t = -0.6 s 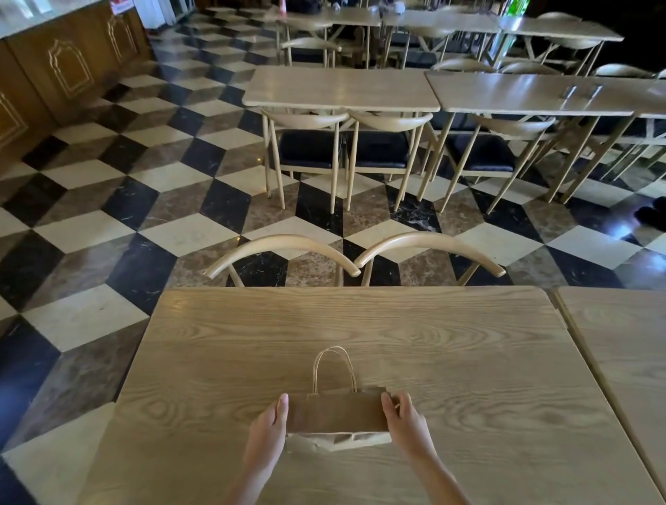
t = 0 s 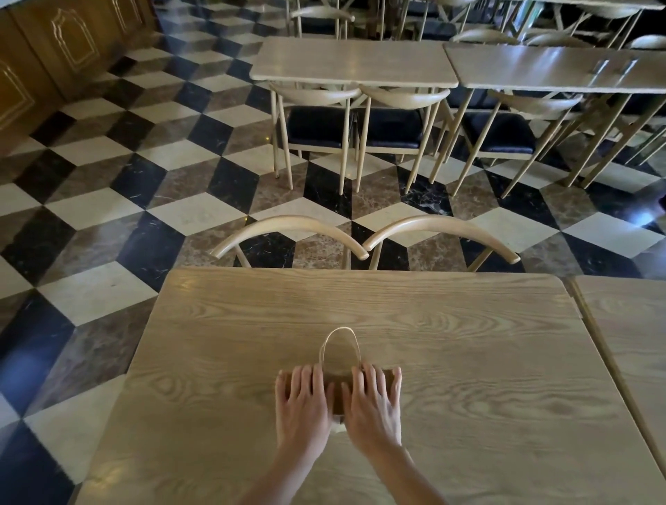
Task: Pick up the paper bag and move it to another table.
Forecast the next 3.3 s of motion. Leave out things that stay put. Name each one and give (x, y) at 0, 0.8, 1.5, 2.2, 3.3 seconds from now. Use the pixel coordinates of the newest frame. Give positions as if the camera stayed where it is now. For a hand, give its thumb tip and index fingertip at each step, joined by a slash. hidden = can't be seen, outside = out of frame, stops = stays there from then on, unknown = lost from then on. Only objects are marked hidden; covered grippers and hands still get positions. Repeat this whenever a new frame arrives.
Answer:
brown paper bag with handles: (338, 401) (340, 395) (340, 397) (343, 399) (342, 414)
left hand: (328, 390)/(317, 375) (339, 435)/(332, 372) (326, 432)/(328, 372) (328, 390)/(329, 365) (298, 451)/(294, 467)
right hand: (349, 386)/(356, 377) (340, 425)/(351, 359) (351, 417)/(352, 361) (343, 416)/(351, 355) (376, 448)/(385, 469)

